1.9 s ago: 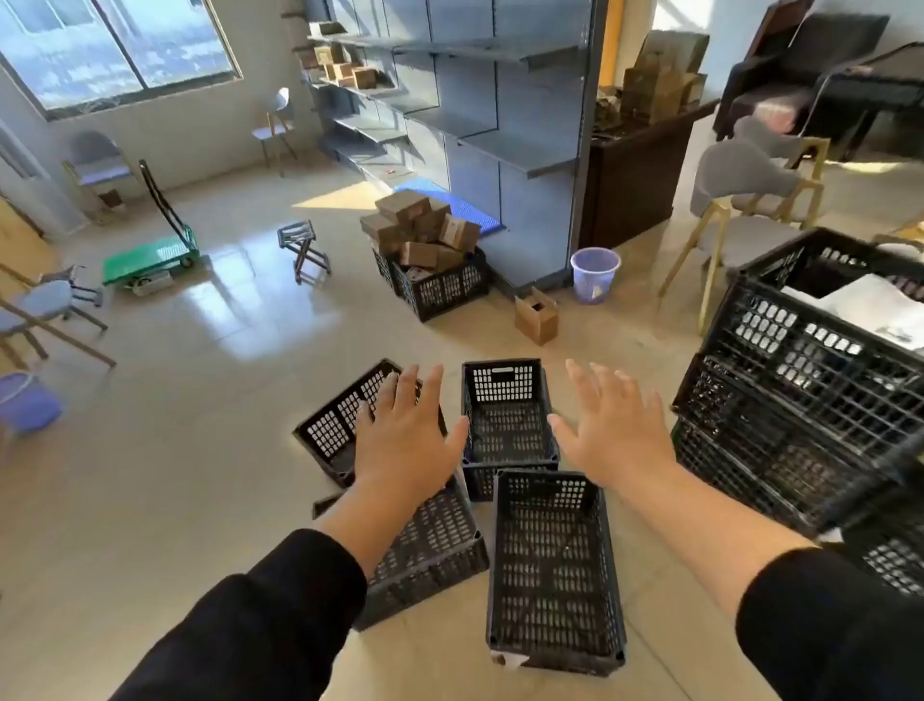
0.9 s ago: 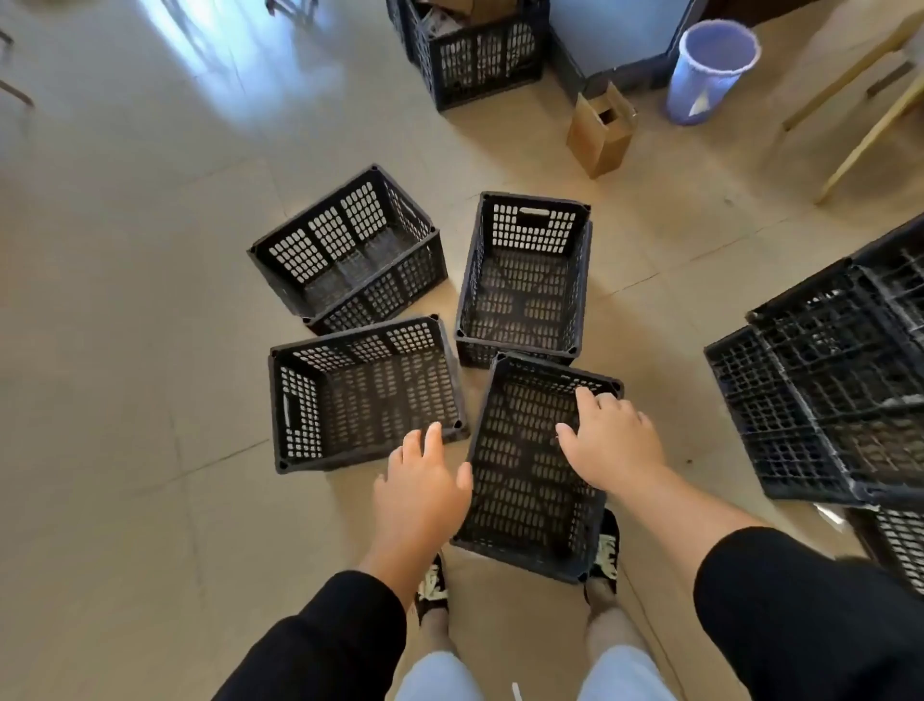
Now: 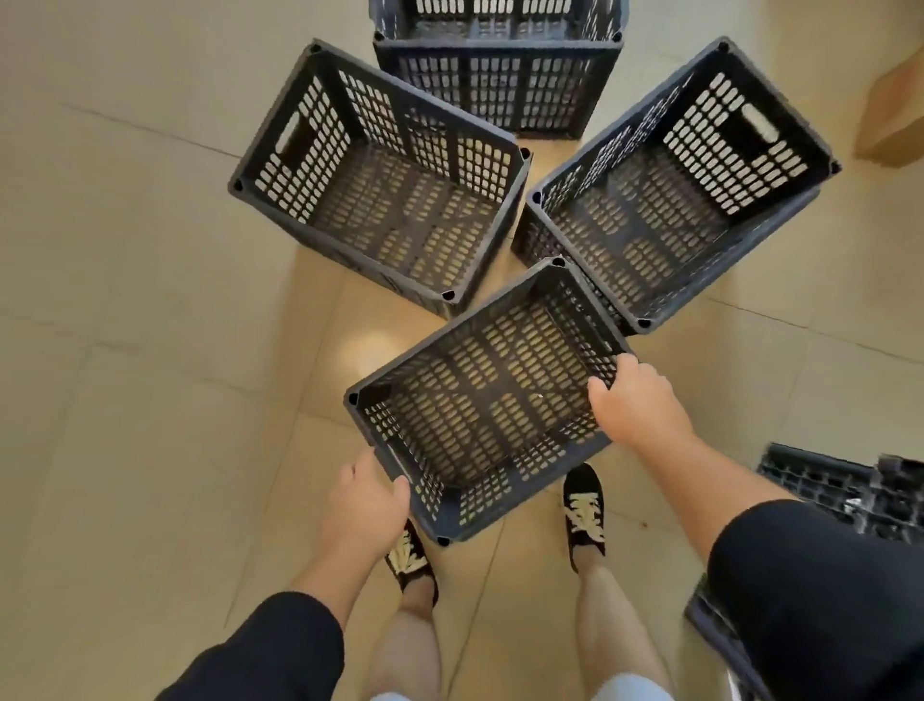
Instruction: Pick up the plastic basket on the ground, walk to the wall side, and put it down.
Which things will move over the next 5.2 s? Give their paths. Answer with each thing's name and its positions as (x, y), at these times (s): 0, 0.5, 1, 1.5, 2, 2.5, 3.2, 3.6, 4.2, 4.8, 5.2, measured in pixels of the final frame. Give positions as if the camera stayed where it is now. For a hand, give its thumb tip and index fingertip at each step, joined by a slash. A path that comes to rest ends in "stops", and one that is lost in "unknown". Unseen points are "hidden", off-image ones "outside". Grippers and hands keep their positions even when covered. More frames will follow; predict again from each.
black plastic basket: (488, 400) (488, 400) (496, 392) (483, 427) (282, 529) outside outside outside outside outside outside
left hand: (401, 469)/(373, 443) (414, 474)/(379, 469) (392, 462)/(393, 462) (342, 489)/(350, 493) outside outside outside unknown
right hand: (592, 374)/(613, 364) (605, 345)/(622, 327) (597, 331)/(605, 315) (602, 363)/(602, 350) (474, 350)/(490, 353) outside outside outside outside outside outside

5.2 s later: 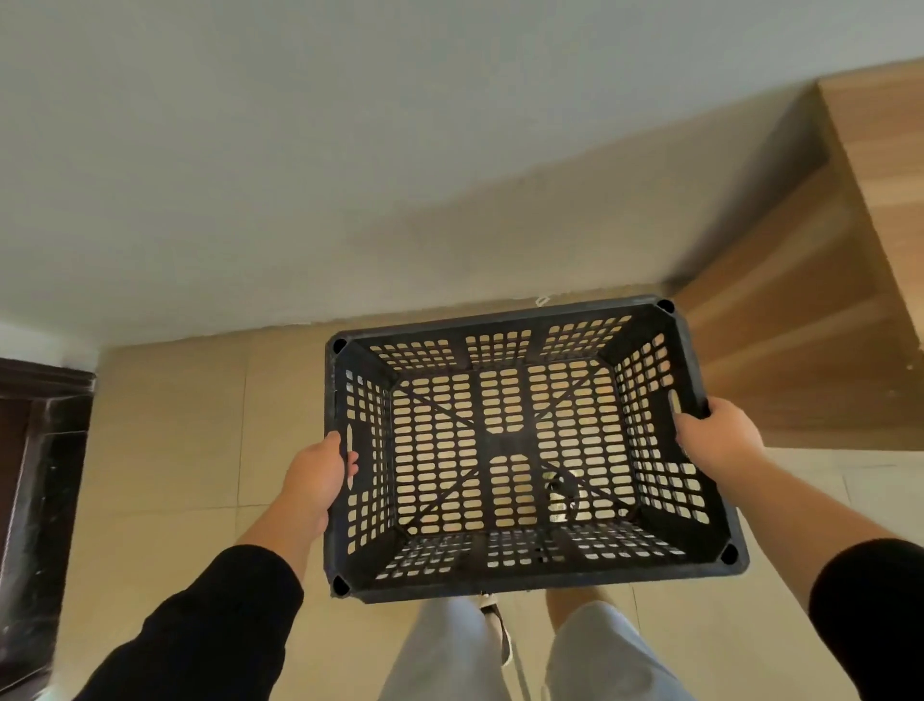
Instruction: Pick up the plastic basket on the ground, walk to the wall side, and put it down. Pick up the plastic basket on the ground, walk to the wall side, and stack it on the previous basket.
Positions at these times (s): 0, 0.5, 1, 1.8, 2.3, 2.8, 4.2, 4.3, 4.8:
black plastic basket: (520, 448) (515, 416) (510, 375) (503, 359) (491, 337) stops
left hand: (334, 433)/(350, 448) (389, 380)/(397, 393) (406, 348)/(414, 357) (427, 341)/(410, 339) (475, 358)/(467, 338) (582, 389)/(586, 338) unknown
right hand: (673, 411)/(680, 416) (623, 367)/(624, 371) (593, 336)/(597, 339) (580, 330)/(598, 329) (595, 357)/(619, 345) (701, 467)/(763, 454) unknown

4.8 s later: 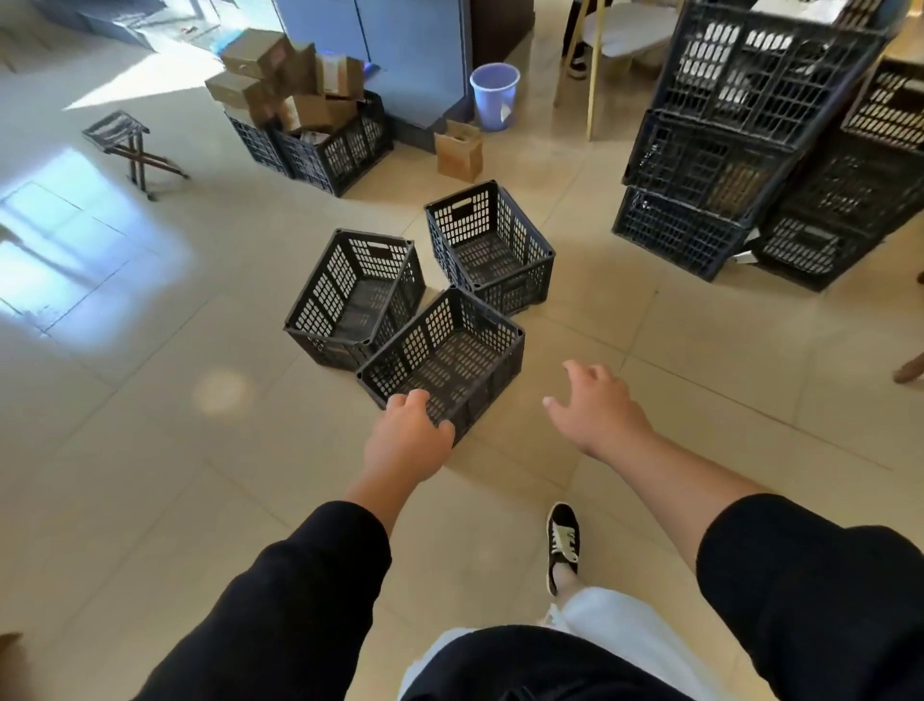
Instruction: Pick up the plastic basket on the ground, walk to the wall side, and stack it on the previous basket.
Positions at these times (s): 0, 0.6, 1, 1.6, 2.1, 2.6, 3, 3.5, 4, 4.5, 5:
black plastic basket: (445, 358) (445, 358) (445, 358) (445, 358) (443, 367) (444, 367) (438, 341) (426, 313) (414, 376) (463, 594) outside
left hand: (445, 417)/(421, 387) (436, 314)/(412, 312) (403, 301)/(387, 307) (396, 374)/(383, 383) (392, 398)/(386, 405) (383, 404)/(385, 408) (355, 387)/(359, 392) (346, 389)/(354, 394) (420, 518)/(427, 515) outside outside
right hand: (547, 394)/(570, 359) (513, 259)/(525, 243) (475, 240)/(485, 232) (467, 294)/(475, 291) (480, 308)/(486, 304) (481, 304)/(483, 305) (473, 259)/(475, 254) (441, 213)/(444, 211) (369, 256)/(369, 258) (327, 471)/(323, 473) outside

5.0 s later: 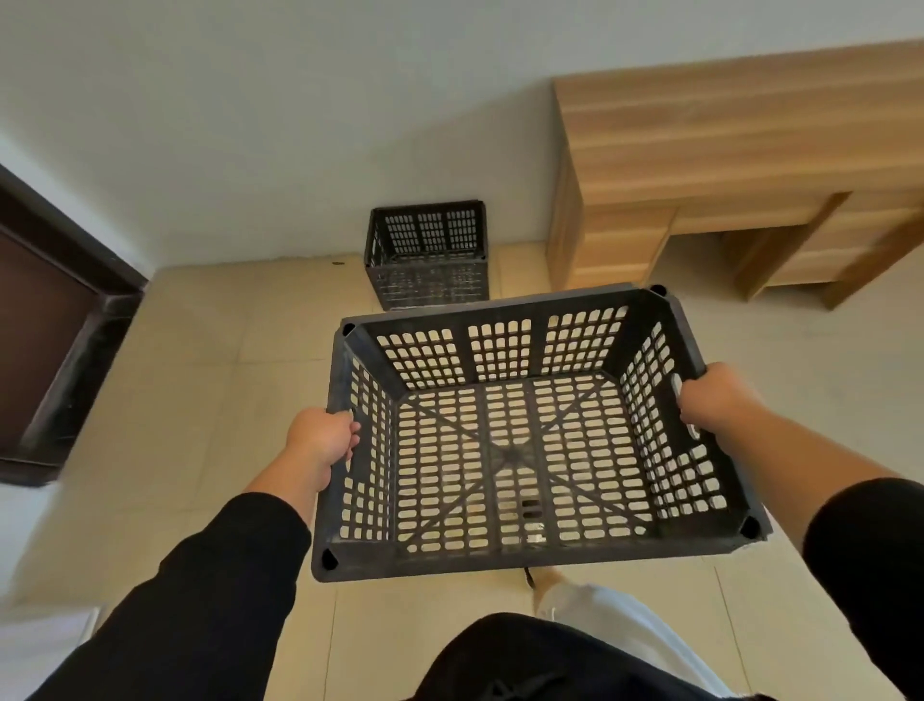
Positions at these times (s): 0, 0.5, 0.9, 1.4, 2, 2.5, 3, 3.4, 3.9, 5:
black plastic basket: (523, 437) (448, 281) (411, 209) (405, 155) (405, 154) (414, 175) stops
left hand: (343, 415)/(352, 420) (298, 285)/(306, 289) (288, 202)/(294, 209) (302, 143)/(306, 148) (324, 145)/(329, 151) (344, 168)/(345, 176) (347, 177)/(349, 184) stops
right hand: (681, 389)/(688, 390) (562, 227)/(568, 233) (508, 161)/(519, 171) (489, 120)/(498, 133) (477, 135)/(485, 142) (479, 158)/(485, 162) (480, 171)/(485, 172) (478, 167)/(484, 170) (479, 169)/(484, 172) (479, 159)/(483, 163)

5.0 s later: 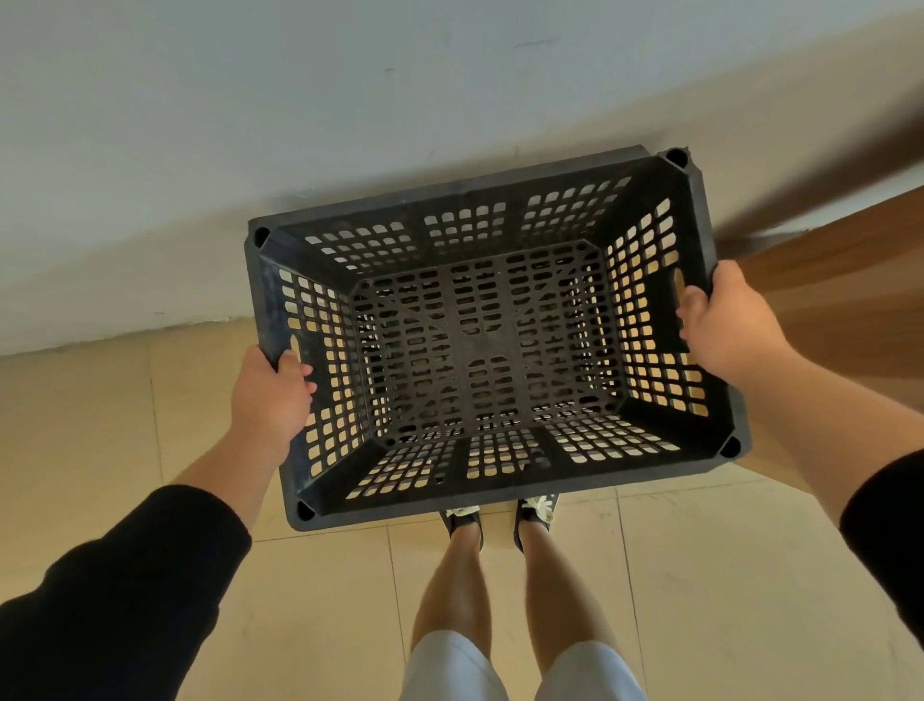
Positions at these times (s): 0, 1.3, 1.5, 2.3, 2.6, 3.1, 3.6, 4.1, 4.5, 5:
black plastic basket: (488, 343) (485, 353) (483, 354) (520, 351) (520, 351) (520, 351) hidden hidden hidden hidden
left hand: (285, 349)/(286, 347) (277, 347)/(276, 348) (281, 347)/(277, 349) (500, 521)/(502, 404) outside unknown
right hand: (688, 290)/(693, 289) (684, 315)/(690, 319) (686, 313)/(693, 317) (861, 628)/(885, 570) outside unknown

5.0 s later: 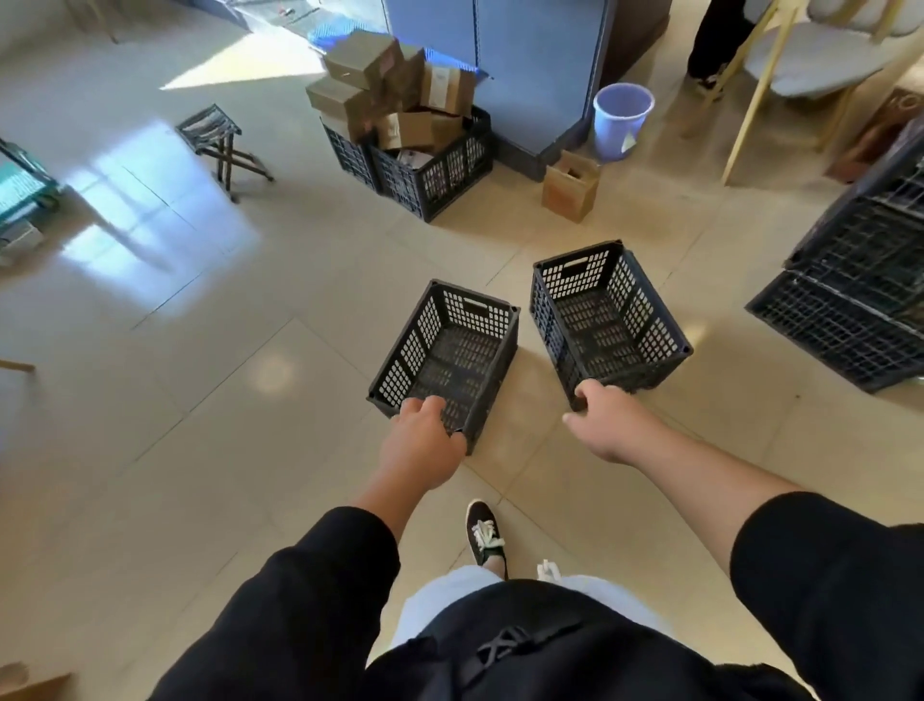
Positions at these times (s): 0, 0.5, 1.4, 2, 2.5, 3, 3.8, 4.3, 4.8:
black plastic basket: (448, 361) (448, 361) (448, 361) (448, 361) (449, 362) (447, 359) (399, 347) (371, 432) (439, 681)
left hand: (458, 430)/(440, 397) (443, 313)/(426, 300) (389, 344)/(382, 361) (412, 387)/(409, 399) (405, 407)/(411, 421) (403, 416)/(410, 418) (340, 459)/(360, 458) (434, 586)/(447, 564) outside
right hand: (565, 409)/(580, 385) (535, 278)/(548, 268) (449, 247)/(455, 245) (463, 280)/(468, 277) (469, 300)/(473, 297) (464, 292)/(467, 291) (383, 241)/(389, 241) (289, 328)/(287, 326) (271, 598)/(266, 590)

